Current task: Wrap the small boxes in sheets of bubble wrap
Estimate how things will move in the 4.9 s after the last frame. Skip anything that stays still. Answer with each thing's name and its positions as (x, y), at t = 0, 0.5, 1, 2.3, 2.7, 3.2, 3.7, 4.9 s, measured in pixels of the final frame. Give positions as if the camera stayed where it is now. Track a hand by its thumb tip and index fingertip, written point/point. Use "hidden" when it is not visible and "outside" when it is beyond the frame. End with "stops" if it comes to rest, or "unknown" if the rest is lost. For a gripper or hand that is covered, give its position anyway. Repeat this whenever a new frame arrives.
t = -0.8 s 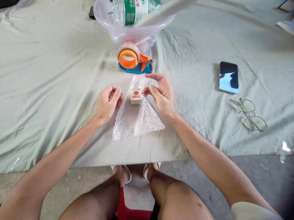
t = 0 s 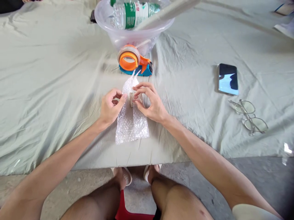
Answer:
bubble wrap sheet: (132, 112) (136, 110) (133, 110) (135, 117) (140, 118) (137, 113) (135, 111) (134, 101)
left hand: (130, 93)/(123, 99) (131, 95)/(132, 98) (131, 98)/(127, 86) (133, 100)/(134, 96) (121, 106)/(136, 100) (132, 107)/(134, 104) (134, 105)/(134, 105) (127, 103)/(134, 100)
right hand: (136, 100)/(134, 96) (135, 98)/(133, 99) (138, 93)/(142, 89) (137, 95)/(136, 96) (143, 101)/(135, 98) (136, 105)/(135, 100) (135, 108)/(139, 103) (136, 103)/(133, 97)

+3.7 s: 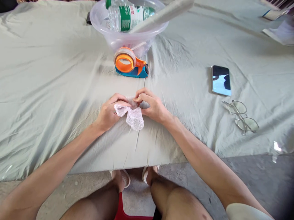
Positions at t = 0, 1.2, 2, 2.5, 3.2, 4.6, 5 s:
bubble wrap sheet: (131, 113) (131, 104) (132, 101) (128, 100) (129, 101) (133, 102) (130, 103)
left hand: (131, 107)/(131, 107) (124, 106)/(131, 102) (131, 107)/(125, 101) (127, 104)/(121, 97) (133, 109)/(124, 102) (133, 112)/(135, 92) (135, 114)/(131, 97)
right hand: (131, 110)/(136, 106) (133, 106)/(129, 100) (132, 110)/(136, 107) (130, 103)/(135, 103) (128, 103)/(138, 100) (132, 100)/(138, 97) (132, 101)/(137, 94)

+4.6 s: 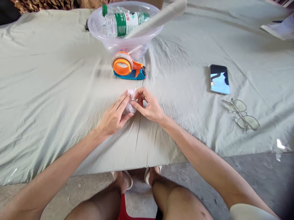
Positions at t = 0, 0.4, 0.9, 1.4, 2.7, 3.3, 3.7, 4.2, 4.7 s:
bubble wrap sheet: (130, 103) (128, 105) (130, 107) (132, 108) (130, 108) (134, 109) stops
left hand: (131, 113)/(132, 94) (134, 115)/(130, 99) (132, 115)/(130, 101) (133, 115)/(134, 106) (133, 111)/(129, 113) (131, 112)/(137, 109) stops
right hand: (130, 102)/(136, 99) (130, 103)/(134, 96) (129, 106)/(131, 102) (136, 115)/(136, 106) (127, 104)/(133, 108) (152, 81)/(144, 89) (197, 71)/(187, 78) (175, 167)/(173, 168) (201, 143)/(201, 146)

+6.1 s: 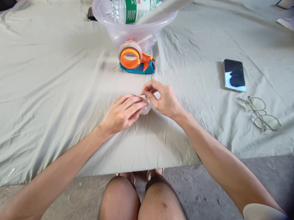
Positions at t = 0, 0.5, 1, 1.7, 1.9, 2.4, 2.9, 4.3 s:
left hand: (140, 109)/(148, 104) (142, 106)/(147, 104) (144, 106)/(143, 102) (144, 107)/(140, 93) (144, 107)/(139, 93) (144, 106)/(140, 93) (144, 108)/(142, 94) (142, 112)/(143, 88)
right hand: (144, 93)/(144, 95) (144, 94)/(141, 99) (143, 96)/(142, 100) (143, 101)/(140, 104) (142, 109)/(141, 109) (142, 102)/(142, 105) (141, 101)/(140, 101) (168, 93)/(148, 84)

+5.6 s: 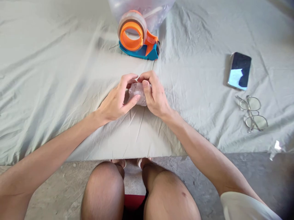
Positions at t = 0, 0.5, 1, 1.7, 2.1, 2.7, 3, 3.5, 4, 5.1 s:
bubble wrap sheet: (138, 94) (138, 95) (138, 95) (144, 97) (143, 99) (144, 100) (144, 99) (144, 99) (144, 99) (142, 104)
left hand: (141, 97)/(141, 78) (141, 98)/(140, 78) (142, 98)/(139, 77) (138, 100)/(148, 84) (136, 101)/(150, 91) (138, 101)/(149, 90) (137, 100)/(147, 90) (137, 101)/(148, 90) (138, 101)/(148, 89) (139, 98)/(143, 84)
right hand: (140, 84)/(133, 80) (144, 83)/(138, 85) (138, 88)/(141, 93) (190, 50)/(174, 66) (215, 104)/(205, 112) (189, 154)/(185, 156) (188, 151)/(183, 152) (177, 155)/(172, 157) (176, 171)/(176, 159) (140, 97)/(135, 81)

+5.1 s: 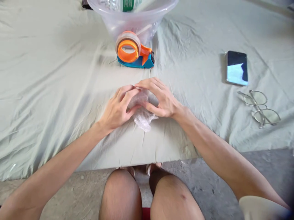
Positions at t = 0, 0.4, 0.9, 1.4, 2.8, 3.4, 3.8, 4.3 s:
small white box with red logo: (140, 99) (139, 98) (140, 95) (140, 95) (171, 71) (178, 70) (177, 73) (177, 73)
bubble wrap sheet: (142, 110) (142, 111) (135, 103) (140, 102) (143, 103) stops
left hand: (139, 105)/(141, 91) (124, 93)/(136, 87) (128, 94)/(129, 87) (133, 105)/(137, 85) (126, 97)/(131, 90) (128, 99)/(130, 87) (124, 98)/(128, 80) (127, 98)/(129, 84)
right hand: (140, 104)/(134, 90) (144, 92)/(140, 89) (149, 89)/(136, 85) (149, 92)/(144, 84) (165, 75)/(167, 60) (169, 69)/(171, 58) (145, 93)/(140, 86) (144, 91)/(142, 84)

